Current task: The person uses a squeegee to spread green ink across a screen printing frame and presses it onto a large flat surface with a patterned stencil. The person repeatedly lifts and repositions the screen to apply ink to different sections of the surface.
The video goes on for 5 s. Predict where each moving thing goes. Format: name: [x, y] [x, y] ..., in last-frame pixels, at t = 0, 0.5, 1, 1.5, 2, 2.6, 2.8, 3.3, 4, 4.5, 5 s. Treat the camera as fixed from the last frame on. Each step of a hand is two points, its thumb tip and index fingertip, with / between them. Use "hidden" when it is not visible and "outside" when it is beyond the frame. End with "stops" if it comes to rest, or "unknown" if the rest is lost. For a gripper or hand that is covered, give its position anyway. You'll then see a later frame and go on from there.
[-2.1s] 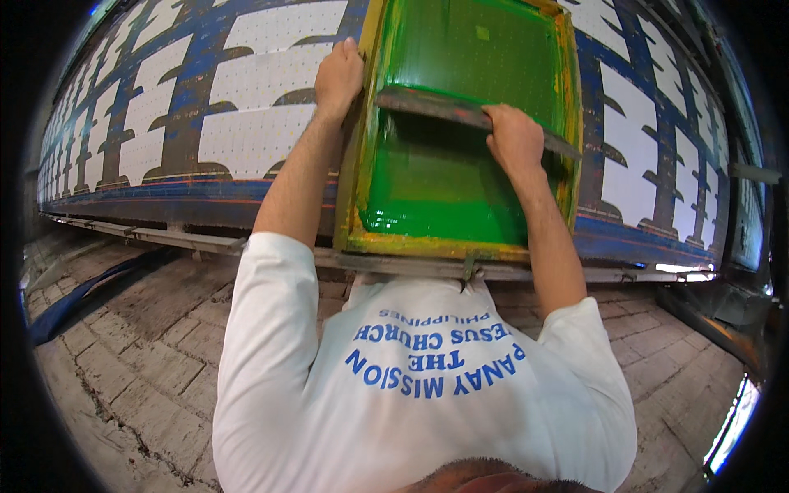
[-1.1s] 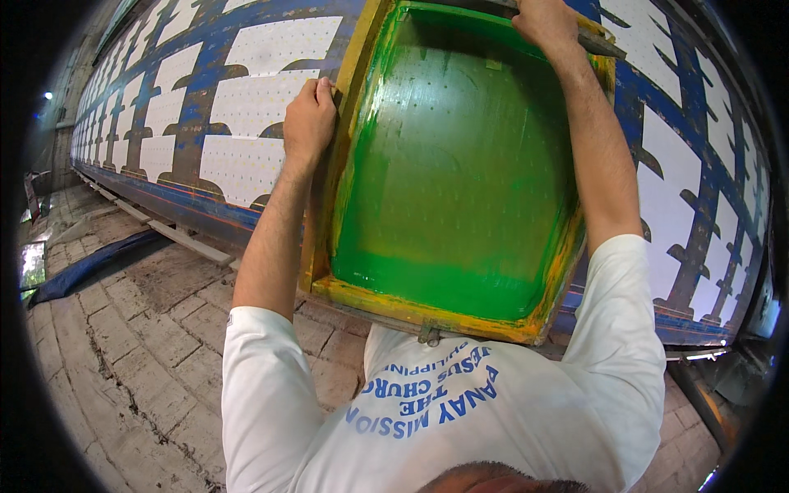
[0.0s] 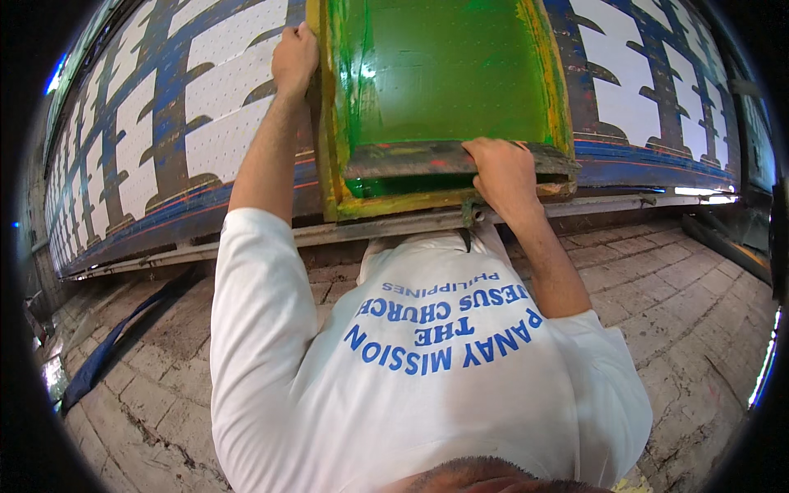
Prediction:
yellow screen printing frame with green mesh: [441, 80] [440, 72] [429, 76] [444, 62] [446, 66] [607, 79] [618, 86] [621, 93] [604, 94] [608, 98] [606, 89]
dark paint-stained squeegee: [459, 160] [459, 181] [458, 199] [449, 198] [446, 202] [610, 185] [622, 189] [627, 189] [633, 179] [630, 174] [607, 47]
left hand: [304, 23]/[296, 33] [314, 24]/[296, 29] [298, 30]/[280, 35] [290, 35]/[271, 41] [279, 39]/[268, 48] outside [517, 13]/[491, 8] [526, 19]/[498, 15] [535, 20]/[514, 19] [535, 15]/[517, 15] [529, 22]/[520, 21]
right hand: [485, 172]/[470, 150] [489, 184]/[477, 171] [514, 195]/[504, 166] [545, 143]/[554, 118] [555, 143]/[563, 116] [661, 149]/[664, 132] [666, 154]/[669, 136] [664, 161]/[668, 143] [649, 189]/[642, 167] [646, 185]/[640, 162] [620, 54]/[613, 45]

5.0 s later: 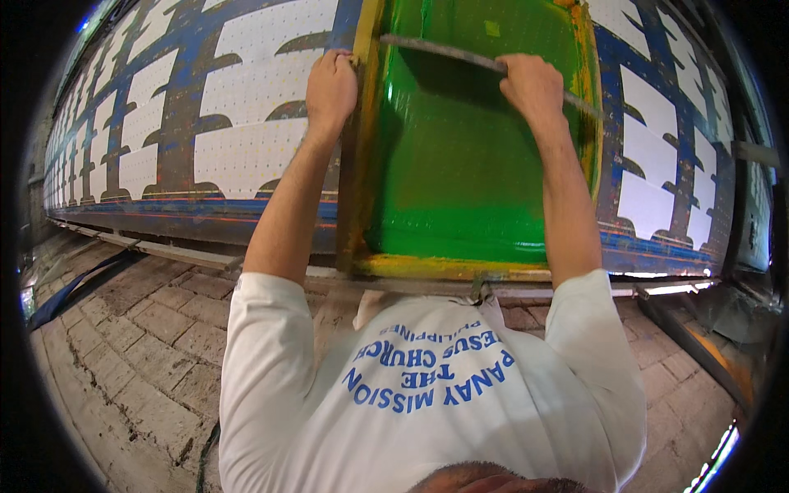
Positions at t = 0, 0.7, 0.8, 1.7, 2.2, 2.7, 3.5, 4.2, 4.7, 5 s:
yellow screen printing frame with green mesh: [475, 129] [470, 122] [469, 125] [476, 126] [477, 128] [493, 159] [488, 130] [571, 141] [645, 167] [647, 173]
dark paint-stained squeegee: [491, 69] outside outside [476, 239] [469, 255] [466, 269] [476, 270] [539, 275] [623, 272] [626, 274]
left hand: [338, 56]/[347, 53] [337, 56]/[332, 61] [334, 55]/[331, 64] [357, 47]/[346, 52] [362, 51]/[346, 53] [344, 47]/[329, 53] [336, 53]/[319, 56] [401, 17]/[384, 17] [579, 79]/[558, 70] [585, 93]/[566, 84]
right hand: [510, 78]/[504, 66] outside outside [508, 251]/[494, 222] [503, 272]/[489, 238] [585, 233]/[591, 208] [571, 222]/[581, 213] [629, 230]/[634, 225] [669, 237]/[672, 231] [669, 241]/[671, 232]

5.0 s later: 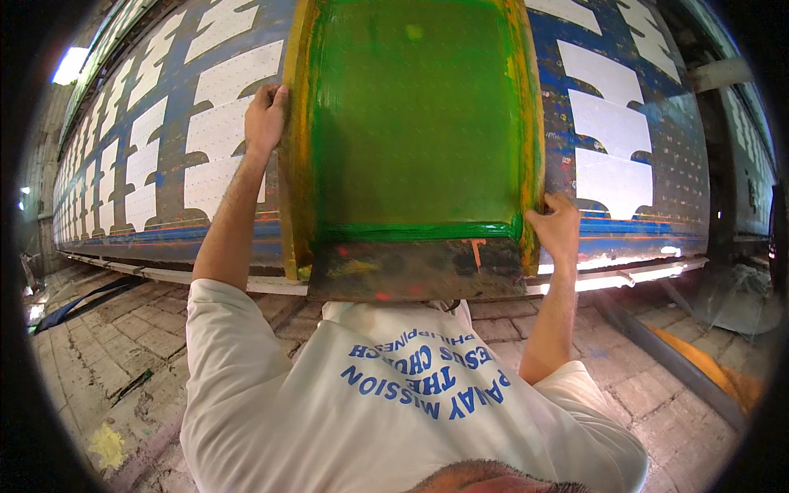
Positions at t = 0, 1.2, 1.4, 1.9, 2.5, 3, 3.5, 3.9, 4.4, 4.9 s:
yellow screen printing frame with green mesh: [415, 126] [409, 147] [405, 153] [403, 142] [402, 136] [406, 131] [412, 118] [417, 114] [414, 115] [422, 126]
dark paint-stained squeegee: [417, 270] [403, 267] [407, 259] [425, 162] outside [406, 23] [422, 228] [421, 241] [417, 255] [417, 267]
left hand: [283, 88]/[279, 89] [302, 86]/[298, 82] [303, 86]/[297, 84] [297, 87]/[300, 87] [284, 95]/[289, 97] [284, 94]/[289, 98] [299, 89]/[300, 93] [305, 90]/[299, 91] [299, 95]/[290, 97] [291, 94]/[283, 99]
right hand: [533, 213]/[540, 199] [432, 297]/[408, 275] [441, 284]/[418, 260] [453, 177]/[437, 150] outside [427, 27]/[425, 26] [442, 236]/[425, 217] [438, 255]/[426, 230] [493, 233]/[501, 200] [520, 224]/[536, 207]

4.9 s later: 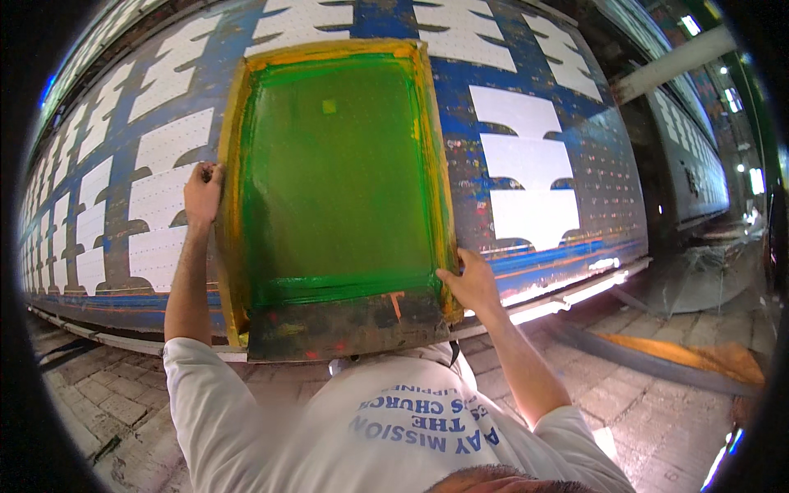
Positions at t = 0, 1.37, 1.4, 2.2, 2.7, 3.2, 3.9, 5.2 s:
yellow screen printing frame with green mesh: [339, 191] [528, 184] [528, 184] [512, 195] [522, 202] [513, 194] [521, 197] [506, 200]
dark paint-stained squeegee: [348, 327] [539, 293] [540, 293] [544, 288] [534, 254] [503, 97] [509, 68] [541, 273]
left hand: [219, 165]/[213, 168] [413, 139]/[396, 138] [414, 137]/[397, 136] [437, 134]/[416, 134] [431, 127]/[422, 133] [430, 127]/[420, 140] [436, 130]/[410, 144] [427, 126]/[401, 123]
right hand: [442, 273]/[458, 254] [590, 247]/[590, 232] [591, 246]/[590, 231] [566, 296]/[549, 282] [555, 260]/[545, 240] [522, 112]/[522, 105] [508, 65]/[499, 69] [562, 272]/[546, 261]

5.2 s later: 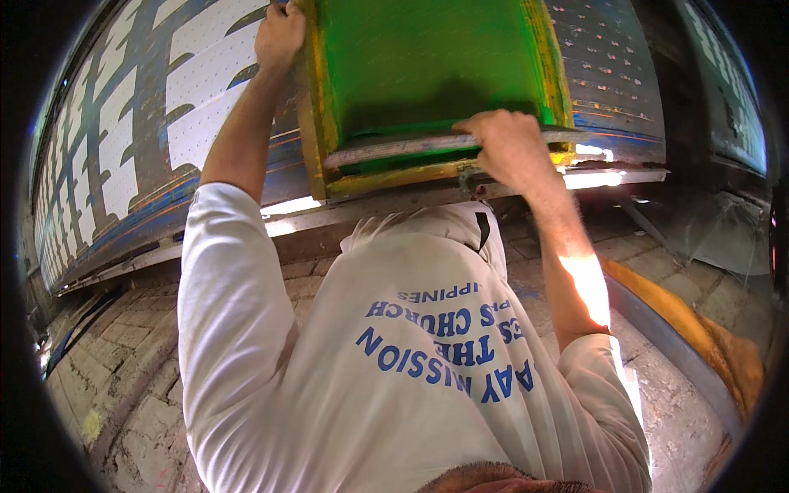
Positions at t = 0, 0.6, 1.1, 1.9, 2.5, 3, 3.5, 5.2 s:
yellow screen printing frame with green mesh: [432, 62] [435, 38] [423, 36] [484, 7] [646, 66] [669, 58] [684, 60] [720, 100]
dark paint-stained squeegee: [454, 145] [453, 168] [439, 179] [484, 165] [649, 177] [680, 155] [702, 148] [722, 138]
left hand: [292, 3]/[278, 9] [286, 15]/[271, 25] [263, 31]/[255, 37] outside outside outside outside [717, 60]/[709, 50]
right hand: [491, 146]/[464, 129] [556, 112]/[561, 91] [539, 118]/[534, 101] [619, 113]/[598, 98] [699, 156]/[688, 140] [718, 135]/[709, 120] [730, 121]/[721, 108] [738, 127]/[733, 121]

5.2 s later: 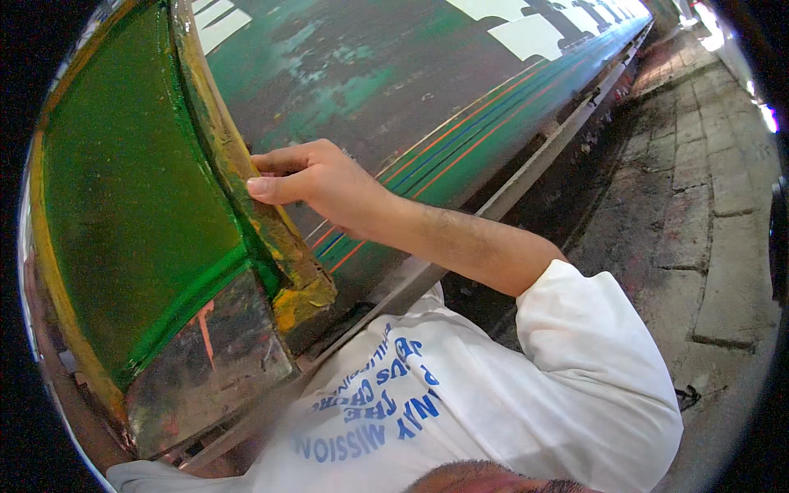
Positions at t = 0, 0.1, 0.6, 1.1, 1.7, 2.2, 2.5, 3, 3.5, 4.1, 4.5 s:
yellow screen printing frame with green mesh: [148, 222] [166, 201] [281, 89] outside [491, 3] [529, 13] [530, 15] [528, 14] [519, 19] [510, 35] [514, 19]
dark paint-stained squeegee: [210, 367] [224, 349] [319, 247] [444, 164] [556, 98] [586, 85] [585, 90] [581, 94] [571, 98] [591, 81] [573, 68]
left hand: [35, 258]/[39, 246] [37, 247]/[42, 235] [73, 126]/[81, 125] unknown
right hand: [250, 189]/[245, 177] [287, 160]/[275, 152] [445, 55]/[417, 58] outside [577, 30]/[561, 29] [593, 31]/[578, 33] [594, 29]/[576, 31] [597, 30]/[576, 34] [583, 32]/[570, 41] [604, 92]/[589, 74] [582, 68]/[569, 51]

